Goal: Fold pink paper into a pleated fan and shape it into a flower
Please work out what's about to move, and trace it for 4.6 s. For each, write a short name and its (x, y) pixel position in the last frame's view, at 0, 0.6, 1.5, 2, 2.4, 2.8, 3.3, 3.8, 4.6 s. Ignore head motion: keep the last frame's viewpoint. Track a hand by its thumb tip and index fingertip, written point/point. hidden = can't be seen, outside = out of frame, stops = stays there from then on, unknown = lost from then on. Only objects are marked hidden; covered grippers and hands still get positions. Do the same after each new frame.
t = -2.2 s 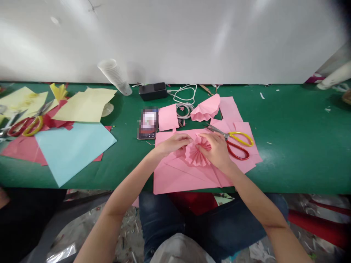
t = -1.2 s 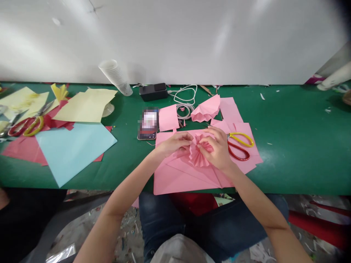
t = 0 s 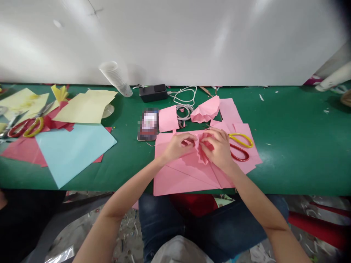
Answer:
right hand: (202, 143)/(201, 143) (202, 145)/(200, 144) (202, 144)/(200, 144) (202, 143)/(201, 143) (203, 143)/(202, 144) (204, 144)/(202, 145) (201, 148)/(201, 131) (201, 149)/(203, 143) (202, 147)/(201, 148)

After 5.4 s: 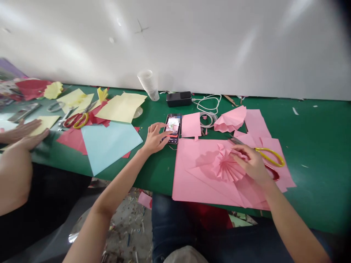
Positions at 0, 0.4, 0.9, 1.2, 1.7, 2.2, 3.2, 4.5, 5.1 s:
left hand: (168, 136)/(172, 132) (168, 136)/(172, 134) (168, 135)/(171, 130) (162, 130)/(163, 127) (226, 154)/(225, 151) (163, 140)/(167, 132) (166, 139)/(170, 134) (163, 135)/(164, 133) (163, 134)/(164, 133)

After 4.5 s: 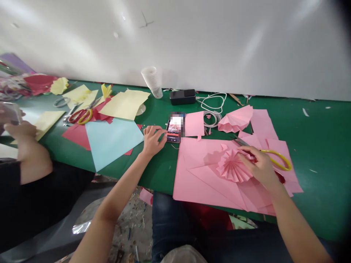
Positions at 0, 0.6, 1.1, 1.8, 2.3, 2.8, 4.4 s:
pink pleated paper flower: (235, 164) (235, 164) (235, 164) (235, 163) (240, 147) (230, 152) (226, 154)
left hand: (166, 134)/(166, 132) (165, 133)/(167, 132) (172, 136)/(171, 126) (170, 136)/(166, 124) (225, 136)/(233, 141) (227, 146)/(236, 151) (223, 145)/(229, 148)
right hand: (238, 155)/(237, 151) (239, 154)/(238, 150) (239, 154)/(238, 150) (240, 153)/(238, 150) (255, 152)/(258, 153) (231, 164)/(227, 161) (220, 163)/(224, 152)

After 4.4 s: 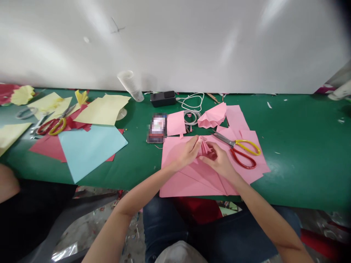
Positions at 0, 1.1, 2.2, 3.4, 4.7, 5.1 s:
left hand: (201, 138)/(206, 141) (152, 137)/(156, 133) (190, 145)/(192, 134) (150, 138)/(146, 128) (151, 130)/(156, 124) (152, 129)/(154, 122)
right hand: (200, 156)/(204, 145) (204, 152)/(213, 157) (204, 152)/(213, 156) (203, 154)/(207, 156) stops

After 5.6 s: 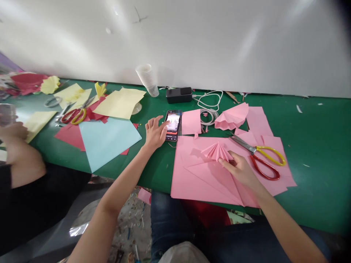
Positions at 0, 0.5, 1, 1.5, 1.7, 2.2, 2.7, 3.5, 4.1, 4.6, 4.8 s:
left hand: (166, 127)/(169, 123) (166, 127)/(169, 123) (165, 127)/(169, 122) (166, 127)/(169, 123) (166, 127)/(170, 124) (163, 126)/(165, 119) (171, 128)/(172, 123) (218, 149)/(218, 147) stops
right hand: (219, 159)/(223, 161) (220, 159)/(222, 161) (220, 159)/(222, 161) (220, 159)/(222, 161) (220, 159)/(221, 160) (219, 159)/(221, 160) (220, 158)/(222, 159) (221, 156)/(221, 150) (222, 157)/(220, 157) stops

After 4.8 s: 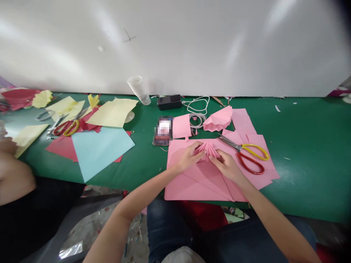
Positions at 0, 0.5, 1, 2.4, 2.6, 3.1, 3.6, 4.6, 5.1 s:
left hand: (205, 151)/(206, 149) (205, 151)/(206, 148) (205, 151)/(206, 148) (205, 150)/(210, 147) (205, 151)/(210, 148) (209, 155)/(211, 144) (209, 157)/(210, 145) (201, 144)/(203, 141) (207, 150)/(209, 146)
right hand: (210, 156)/(211, 159) (209, 156)/(210, 159) (209, 156)/(212, 160) (213, 153)/(211, 150) (213, 152)/(211, 151) (213, 153)/(212, 154) (213, 154)/(211, 153) (211, 158)/(214, 141) (212, 159)/(209, 152)

